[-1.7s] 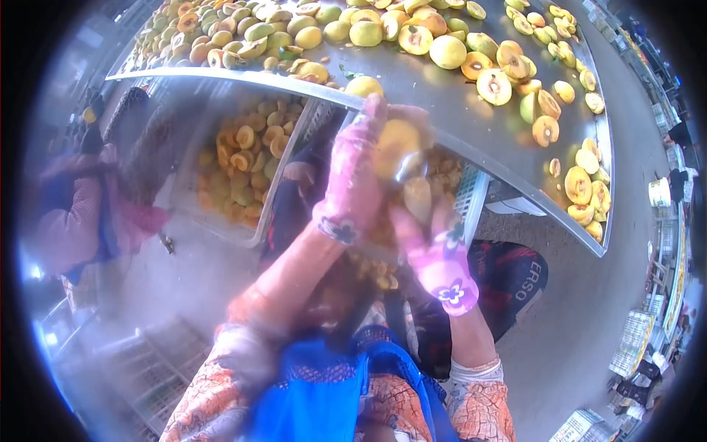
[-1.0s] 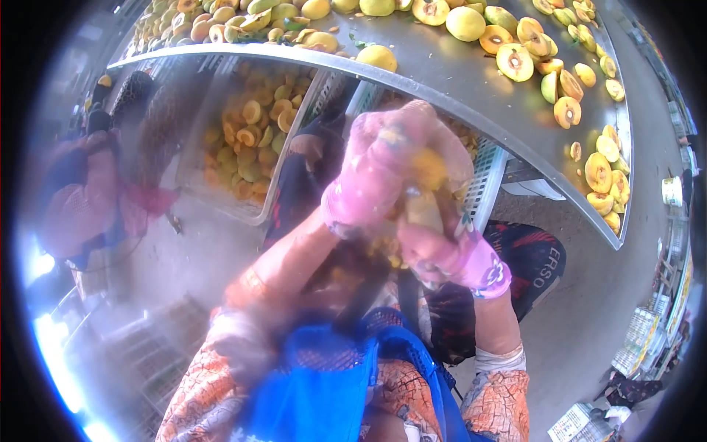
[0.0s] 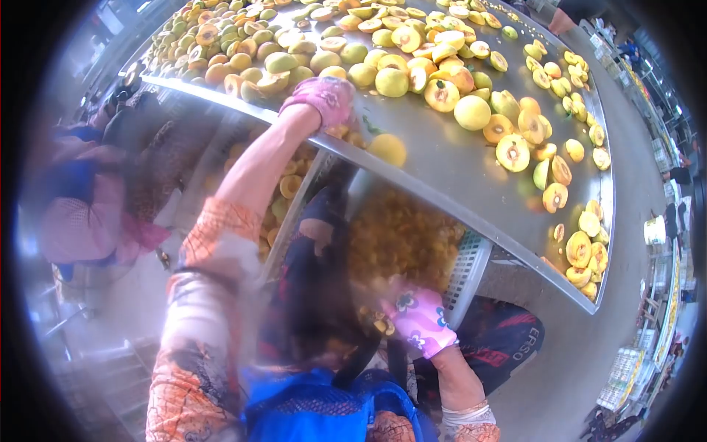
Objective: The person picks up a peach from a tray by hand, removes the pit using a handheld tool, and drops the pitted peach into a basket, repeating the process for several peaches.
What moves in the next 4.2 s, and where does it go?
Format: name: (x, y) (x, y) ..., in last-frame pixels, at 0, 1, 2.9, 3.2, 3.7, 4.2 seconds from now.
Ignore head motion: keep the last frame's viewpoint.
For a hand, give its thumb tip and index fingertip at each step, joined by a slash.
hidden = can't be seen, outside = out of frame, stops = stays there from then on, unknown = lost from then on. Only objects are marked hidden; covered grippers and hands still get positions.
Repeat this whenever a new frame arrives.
metal pitting tool with wooden handle: (382, 290) (418, 260) (414, 270) (386, 274) (392, 275) (430, 277)
yellow peach half: (338, 119) (402, 221) (249, 171) hidden hidden hidden
yellow peach half: (387, 150) (387, 150) (387, 150) (392, 148) (380, 137) (428, 263)
left hand: (346, 117)/(340, 108) (379, 165)/(416, 186) (241, 145)/(249, 131) (388, 142)/(383, 124) (364, 92)/(406, 114) (416, 235)/(440, 231)
right hand: (386, 303)/(395, 290) (400, 294)/(422, 260) (402, 283)/(417, 262) (384, 290)/(398, 271) (383, 306)/(402, 269) (408, 306)/(413, 279)

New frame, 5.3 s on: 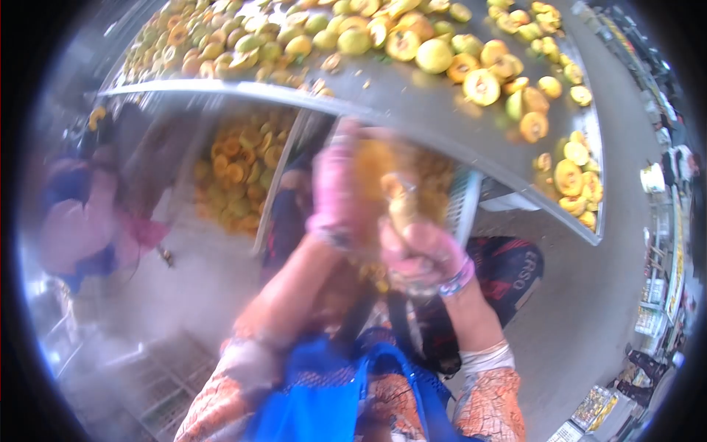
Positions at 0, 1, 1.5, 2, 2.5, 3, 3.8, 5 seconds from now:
metal pitting tool with wooden handle: (400, 201) (518, 83) (444, 37) (363, 203) (365, 210) (377, 225) (383, 229) (408, 228)
yellow peach half: hidden hidden (294, 23) (300, 178) (345, 183) (374, 185) (383, 205) (255, 171)
left hand: (342, 122)/(381, 141) (476, 65)/(474, 48) (292, 17)/(302, 12) (245, 145)/(309, 139) (310, 156)/(351, 157) (368, 174)/(377, 162) (395, 167)/(399, 166) (233, 139)/(252, 132)
right hand: (411, 231)/(399, 253) (508, 78)/(517, 86) (430, 56)/(450, 45) (356, 244)/(349, 216) (370, 242)/(343, 219) (376, 255)/(352, 231) (372, 248)/(366, 242) (398, 240)/(408, 226)

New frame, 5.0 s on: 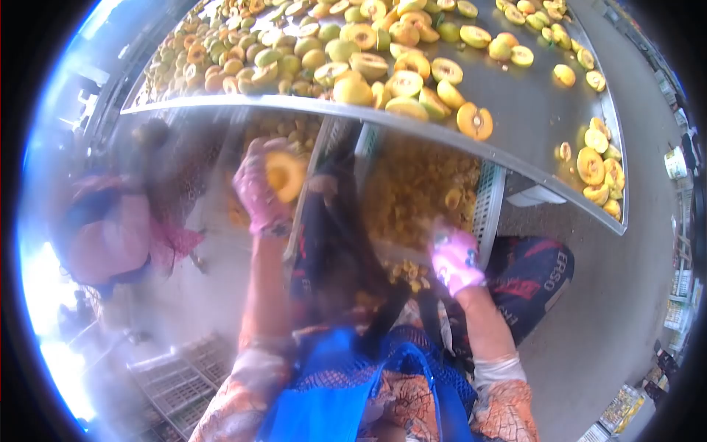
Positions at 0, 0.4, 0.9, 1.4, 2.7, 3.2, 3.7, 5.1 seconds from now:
metal pitting tool with wooden handle: (435, 227) (395, 229) (426, 191) (414, 200) (412, 220) (395, 230) (387, 225) (410, 213)
large yellow peach half: (352, 92) (355, 86) (347, 125) (405, 164) (404, 178) hidden hidden hidden
yellow peach half: hidden hidden (361, 76) (361, 76) (361, 76) (361, 76) (332, 77) (398, 187)
left hand: (260, 148)/(277, 140) (370, 91)/(340, 67) (300, 104)/(349, 91) (378, 138)/(405, 133) (370, 142)/(400, 146) (336, 81)/(319, 57) (351, 77)/(353, 70) (376, 152)/(411, 172)
right hand: (426, 239)/(435, 224) (393, 244)/(407, 221) (404, 224)/(407, 211) (412, 239)/(397, 205) (426, 240)/(412, 259) (398, 243)/(408, 229) (390, 250)/(401, 221) (399, 247)/(407, 203)

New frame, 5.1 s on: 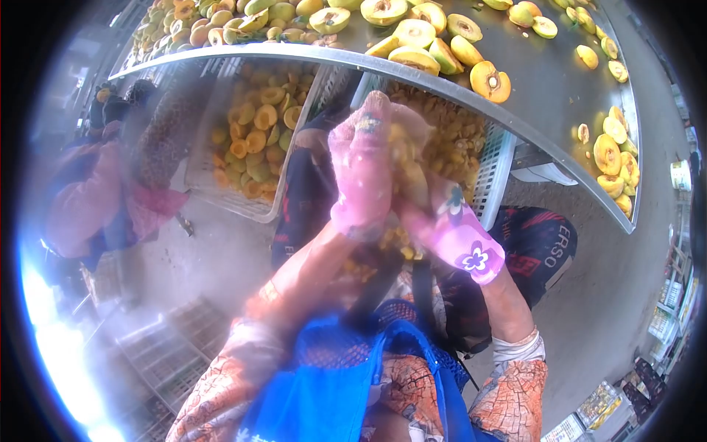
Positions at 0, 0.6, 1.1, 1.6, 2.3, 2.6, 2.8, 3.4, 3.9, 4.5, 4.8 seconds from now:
metal pitting tool with wooden handle: (411, 177) (413, 188) (407, 181) (437, 184) (413, 196) (410, 175) (401, 166) (407, 182) (400, 190) (410, 186) (405, 184)
yellow peach half: (400, 144) (410, 151) (408, 155) (275, 94) hidden hidden hidden hidden hidden hidden hidden
orange peach half: (490, 82) (490, 82) (490, 82) (490, 82) (516, 73) (355, 84) (377, 125) (399, 147) (392, 153) (412, 152) (403, 150)
left hand: (375, 98)/(417, 127) (425, 108)/(427, 149) (426, 115)/(427, 160) (268, 65)/(277, 66) (511, 76)/(516, 56) (306, 36)/(362, 42) (338, 85)/(380, 93) (389, 105)/(410, 124) (369, 98)/(411, 136) (420, 107)/(434, 138) (412, 102)/(424, 152)
right hand: (395, 216)/(408, 164) (398, 225)/(391, 205) (412, 201)/(397, 214) (430, 198)/(439, 192) (408, 217)/(413, 197) (397, 217)/(411, 178) (391, 205)/(385, 173) (396, 212)/(402, 176) (395, 227)/(388, 195) (403, 213)/(401, 221) (419, 205)/(397, 223)

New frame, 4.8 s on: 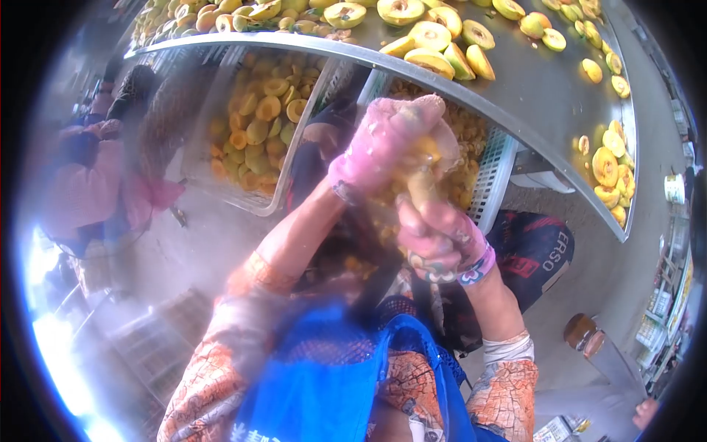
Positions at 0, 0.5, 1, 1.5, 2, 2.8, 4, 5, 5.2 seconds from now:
metal pitting tool with wooden handle: (422, 186) (412, 183) (436, 165) (455, 151) (472, 139) (460, 147) (445, 181) (434, 179) (427, 180)
orange peach half: (421, 152) (399, 120) hidden hidden hidden hidden hidden hidden hidden
yellow-green peach half: (400, 10) (400, 10) (400, 10) (396, 0) (417, 95) (456, 115) (412, 123) (430, 161) (436, 154)
left hand: (437, 107)/(441, 155) (389, 58)/(419, 80) (326, 11)/outside (398, 1)/outside (363, 44)/(411, 42) (423, 81)/(452, 80) (428, 105)/(429, 93) (470, 121)/(465, 147) (444, 109)/(464, 144)
right hand: (436, 207)/(412, 224) (383, 210)/(390, 198) (410, 223)/(409, 218) (399, 209)/(403, 197) (455, 179)/(461, 148) (428, 213)/(426, 163) (429, 213)/(421, 235) (431, 199)/(427, 220) (431, 194)/(413, 215)

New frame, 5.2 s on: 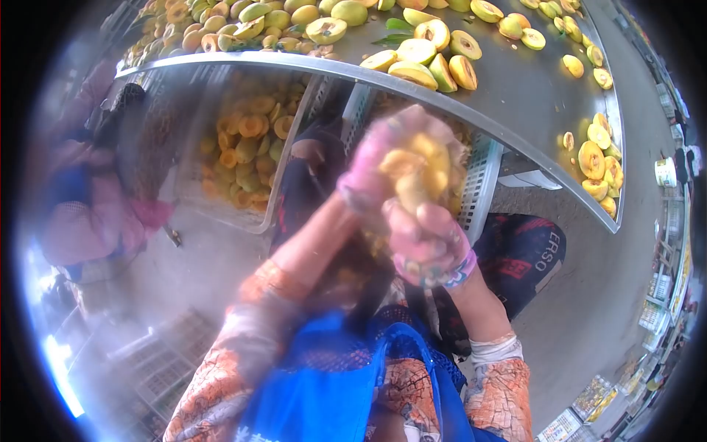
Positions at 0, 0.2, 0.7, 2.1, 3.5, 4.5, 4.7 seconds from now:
metal pitting tool with wooden handle: (411, 190) (463, 165) (409, 186) (420, 175) (433, 180) (406, 169) (409, 171)
yellow-green peach half: (420, 164) (379, 138) hidden hidden hidden hidden hidden
yellow peach half: (412, 75) (412, 75) (412, 75) (424, 150) (258, 95) hidden hidden
yellow peach half: (379, 61) (379, 61) (379, 61) (379, 61) (379, 61) (375, 120) (400, 138)
left hand: (423, 120)/(446, 152) (355, 94)/(388, 111) (302, 42)/(291, 19) (403, 114)/(426, 112) (259, 67)/(256, 64) (340, 66)/(389, 86) (372, 95)/(406, 113)
right hand: (416, 204)/(400, 225) (467, 185)/(440, 195) (406, 207)/(425, 188) (413, 220)/(401, 184) (428, 207)/(427, 205) (397, 210)/(404, 173) (396, 208)/(407, 169)

